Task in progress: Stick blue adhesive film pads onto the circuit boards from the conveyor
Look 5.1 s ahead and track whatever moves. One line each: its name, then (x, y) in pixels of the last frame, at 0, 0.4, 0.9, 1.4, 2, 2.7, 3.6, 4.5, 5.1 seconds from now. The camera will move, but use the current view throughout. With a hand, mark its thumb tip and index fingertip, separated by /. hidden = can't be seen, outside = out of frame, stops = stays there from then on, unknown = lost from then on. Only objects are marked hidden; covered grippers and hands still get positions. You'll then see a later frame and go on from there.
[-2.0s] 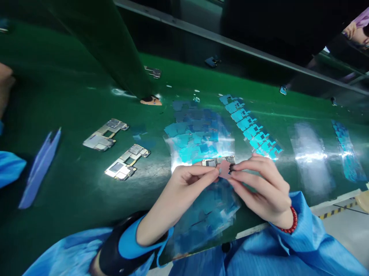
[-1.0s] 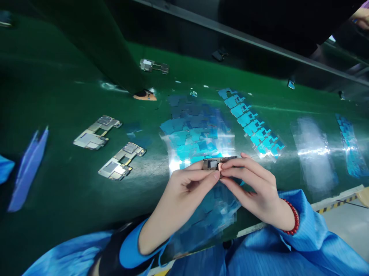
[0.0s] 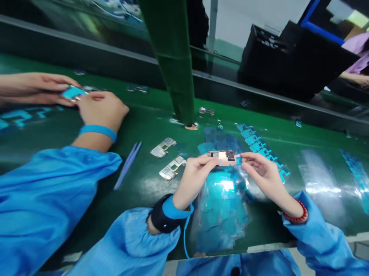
circuit board with silver shields: (222, 156) (183, 140) (146, 131) (151, 129) (157, 127) (145, 130) stops
copper foil piece: (227, 160) (200, 134) (163, 125) (161, 128) (166, 128) stops
circuit board with silver shields: (206, 112) (206, 112) (206, 112) (206, 112) (206, 112) (222, 112) (193, 173) (201, 213) (198, 215)
left hand: (220, 160)/(228, 162) (172, 136)/(177, 147) (139, 127)/(138, 125) (143, 134)/(133, 117) (137, 131)/(145, 126) (198, 155)/(203, 150) (194, 164)/(194, 166) (224, 183)/(226, 195) (223, 183)/(211, 204)
right hand: (243, 166)/(240, 157) (215, 135)/(219, 128) (173, 123)/(175, 121) (169, 129)/(172, 125) (200, 131)/(197, 130) (224, 118)/(227, 117) (234, 191)/(231, 179) (237, 185)/(231, 183) (252, 179)/(247, 177)

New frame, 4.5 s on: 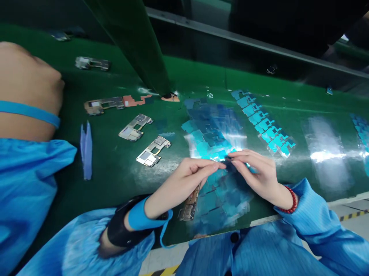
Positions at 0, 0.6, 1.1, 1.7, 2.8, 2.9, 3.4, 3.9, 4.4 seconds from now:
circuit board with silver shields: (190, 203) (187, 207) (199, 183) (212, 156) (218, 161) stops
blue adhesive film pad: (229, 163) (242, 161) (231, 164) (241, 154) (225, 165) stops
left hand: (219, 164)/(223, 176) (217, 164)/(204, 188) unknown
right hand: (235, 165)/(228, 164) (253, 156)/(247, 154) (241, 161)/(238, 155) (257, 150)/(258, 150) (242, 161)/(243, 161) (241, 162)/(241, 162) (239, 160)/(240, 160) stops

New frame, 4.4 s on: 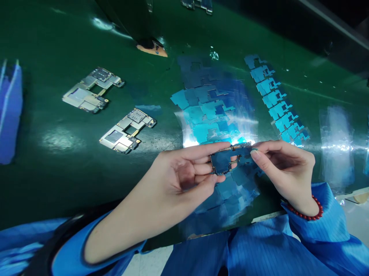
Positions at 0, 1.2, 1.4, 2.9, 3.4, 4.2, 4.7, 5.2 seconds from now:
circuit board with silver shields: (230, 158) (228, 156) (227, 157) (229, 164) (277, 54) (335, 31) stops
circuit board with silver shields: outside outside outside outside outside (192, 83) (175, 110) (188, 148)
blue adhesive film pad: (231, 158) (228, 156) (227, 157) (229, 163) (277, 54) (335, 31) stops
left hand: (229, 179)/(235, 144) (229, 163)/(228, 144) (228, 166)/(226, 146) (236, 163)/(232, 149) (208, 146)/(214, 138) (181, 114)/(185, 93) (174, 113)/(162, 83) (187, 140)/(191, 148)
right hand: (251, 155)/(254, 156) (250, 156)/(252, 156) (250, 157)/(254, 159) (244, 168)/(242, 168) (291, 23)/(293, 20) (189, 72)/(196, 62) (237, 156)/(229, 126) (239, 158)/(235, 152)

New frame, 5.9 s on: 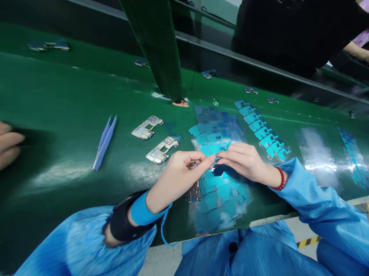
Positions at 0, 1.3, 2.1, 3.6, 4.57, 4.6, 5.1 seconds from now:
circuit board with silver shields: (194, 188) (190, 199) (223, 159) (227, 161) stops
blue adhesive film pad: (221, 167) (228, 164) (236, 159) (228, 164) stops
left hand: (216, 159)/(211, 176) (215, 166)/(208, 183) (219, 157)/(219, 147) (223, 173)/(227, 155) (224, 172)/(228, 155) (223, 172)/(228, 155) (226, 170)/(224, 157)
right hand: (219, 163)/(216, 158) (241, 156)/(239, 156) (251, 159)/(253, 160) (242, 164)/(244, 163) stops

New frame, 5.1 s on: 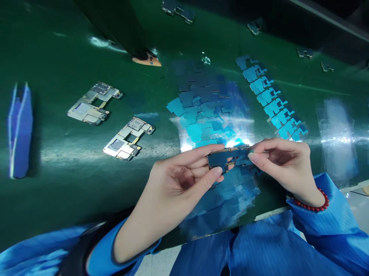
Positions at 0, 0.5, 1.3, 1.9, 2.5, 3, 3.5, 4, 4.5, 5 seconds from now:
circuit board with silver shields: (228, 159) (226, 159) (224, 159) (256, 62) (301, 56) stops
blue adhesive film pad: (228, 159) (226, 159) (224, 159) (256, 62) (301, 56) stops
blue adhesive film pad: hidden hidden hidden hidden hidden (240, 153) (227, 159) (229, 171) (232, 165) (232, 158)
left hand: (227, 169)/(224, 146) (226, 162)/(223, 150) (228, 161)/(223, 151) (217, 155)/(217, 150) (184, 141)/(193, 137) (220, 156)/(220, 153) (224, 158)/(225, 165) (223, 155)/(221, 160) (220, 167)/(216, 181) (211, 155)/(208, 171)
right hand: (248, 156)/(253, 159) (246, 162)/(250, 162) (248, 152)/(249, 141) (274, 46)/(268, 66) (229, 147)/(228, 101) (243, 156)/(237, 140) (234, 168)/(229, 154) (248, 185)/(241, 190) (236, 169)/(231, 167) (246, 157)/(245, 154)

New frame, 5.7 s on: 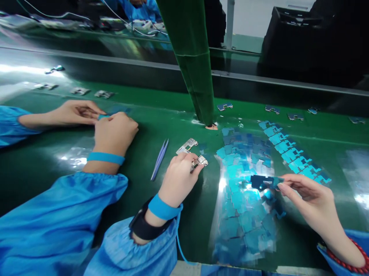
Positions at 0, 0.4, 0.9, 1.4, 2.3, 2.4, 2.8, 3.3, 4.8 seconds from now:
circuit board with silver shields: (198, 163) (207, 151) (249, 181) (251, 184) stops
blue adhesive film pad: (265, 182) (274, 174) (262, 183) (254, 185) (253, 188) stops
left hand: (201, 164)/(199, 163) (211, 150)/(208, 147) (248, 183)/(248, 171) (250, 193)/(250, 174) (251, 197)/(252, 177) (252, 198)/(253, 177) (252, 198)/(252, 177) (252, 198)/(253, 177) (248, 196)/(249, 179)
right hand: (280, 188)/(280, 184) (292, 184)/(290, 183) (277, 184)/(279, 182) (269, 188)/(272, 185) (267, 188)/(269, 187) stops

